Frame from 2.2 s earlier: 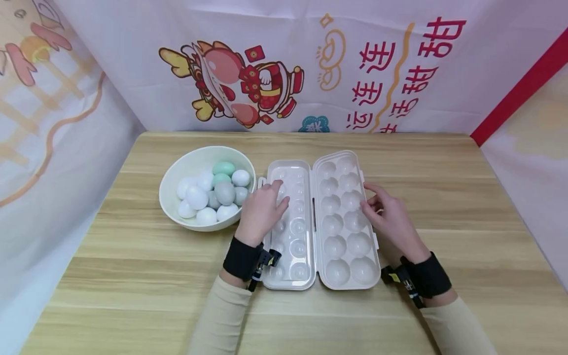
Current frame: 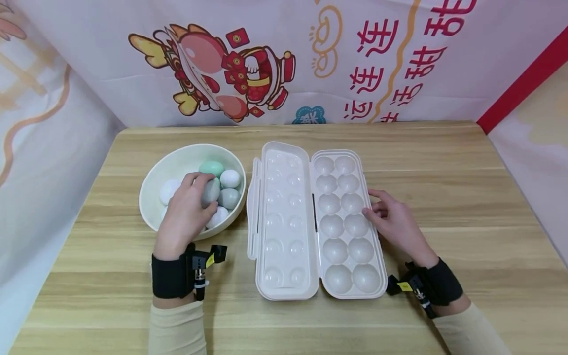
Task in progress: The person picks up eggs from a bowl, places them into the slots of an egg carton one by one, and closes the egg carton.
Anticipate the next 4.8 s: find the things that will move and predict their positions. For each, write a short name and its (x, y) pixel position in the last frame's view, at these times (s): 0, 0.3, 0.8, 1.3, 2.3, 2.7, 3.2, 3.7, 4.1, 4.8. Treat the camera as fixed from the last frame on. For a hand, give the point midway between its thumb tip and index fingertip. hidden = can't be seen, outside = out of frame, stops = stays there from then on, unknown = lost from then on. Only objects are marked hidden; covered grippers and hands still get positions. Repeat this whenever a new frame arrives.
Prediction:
gray egg: (209, 190) (211, 180) (212, 179) (232, 179) (366, 221) (367, 245) hidden hidden hidden hidden
left hand: (213, 189) (214, 178) (217, 176) (239, 177) (373, 227) (370, 252) (347, 283) stops

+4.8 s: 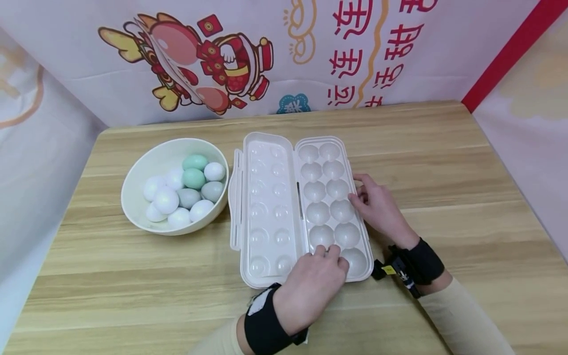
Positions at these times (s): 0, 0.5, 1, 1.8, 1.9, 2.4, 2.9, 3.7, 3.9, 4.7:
white plastic egg carton: (300, 209) (300, 209) (300, 209) (300, 209) (300, 209) (300, 211) (295, 215) (295, 215) (294, 215) (293, 222)
white egg: (166, 200) (166, 200) (166, 200) (166, 200) (166, 200) (166, 200) (166, 199) (166, 199) (168, 198) (197, 191)
left hand: (329, 271) (317, 251) (274, 221) (196, 184) (189, 182) (177, 189) (170, 195) (167, 196) (168, 195) (200, 191)
right hand: (345, 185) (345, 186) (344, 186) (343, 188) (343, 187) (343, 188) (339, 190) (336, 201) (334, 201) (340, 199)

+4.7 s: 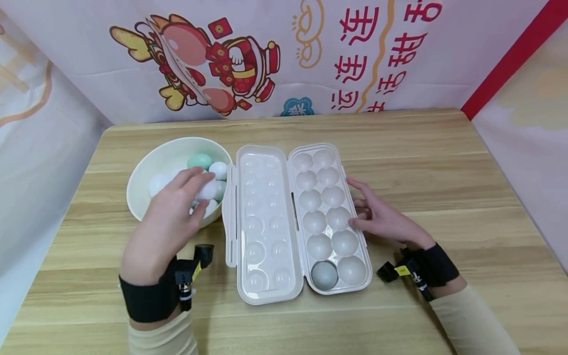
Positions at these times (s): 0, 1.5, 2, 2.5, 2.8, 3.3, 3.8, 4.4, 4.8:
white egg: (205, 188) (349, 273) stops
left hand: (208, 189) (356, 282) (353, 273) (355, 271) (353, 271) (354, 267) (354, 267) (353, 269) (342, 264)

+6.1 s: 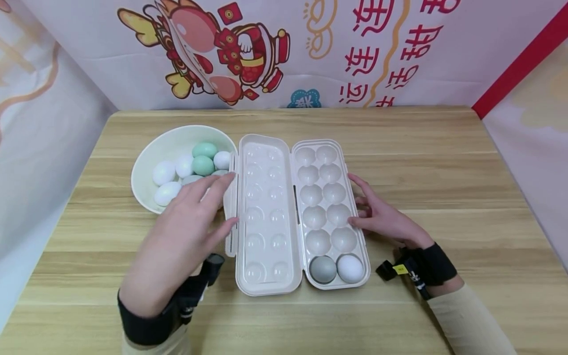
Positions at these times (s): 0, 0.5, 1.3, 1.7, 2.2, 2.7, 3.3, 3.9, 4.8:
mint green egg: (202, 166) (202, 166) (202, 166) (202, 166) (204, 166) (205, 166) (201, 155) (215, 143) (289, 165)
left hand: (232, 198) (196, 178) (188, 149) (195, 151) (205, 162) (207, 166) (204, 156) (220, 145) (289, 171)

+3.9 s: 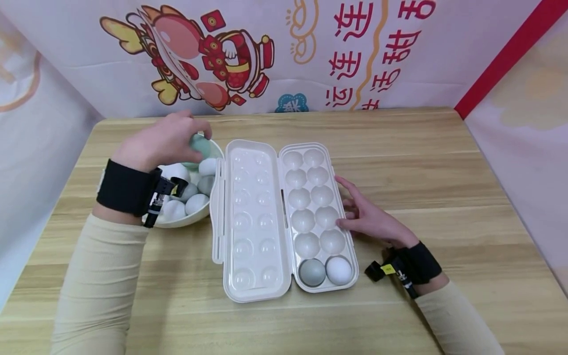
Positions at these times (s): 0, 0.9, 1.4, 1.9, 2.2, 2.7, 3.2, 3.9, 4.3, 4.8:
mint green egg: (199, 148) (273, 169) (292, 205) (308, 237) (307, 245) hidden hidden (305, 244) stops
left hand: (205, 150) (273, 174) (309, 211) (313, 230) (313, 238) (311, 242) (311, 239) (298, 214) (282, 187) (236, 143)

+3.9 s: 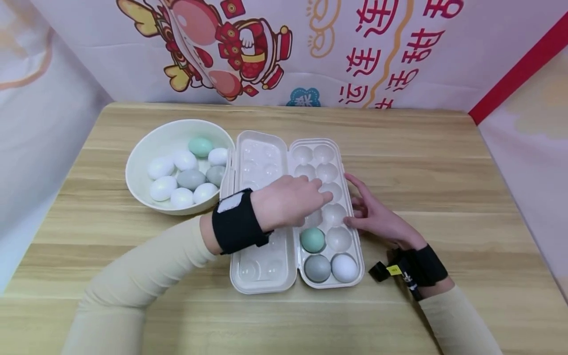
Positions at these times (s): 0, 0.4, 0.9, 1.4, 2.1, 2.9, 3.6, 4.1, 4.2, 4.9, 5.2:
white egg: (218, 157) (218, 157) (218, 157) (218, 157) (218, 157) (220, 157) (220, 153) (221, 142) (222, 139) (258, 145) (277, 152)
left hand: (310, 210) (296, 183) (253, 135) (226, 139) (221, 153) (223, 159) (223, 154) (223, 143) (225, 140) (258, 145) (278, 156)

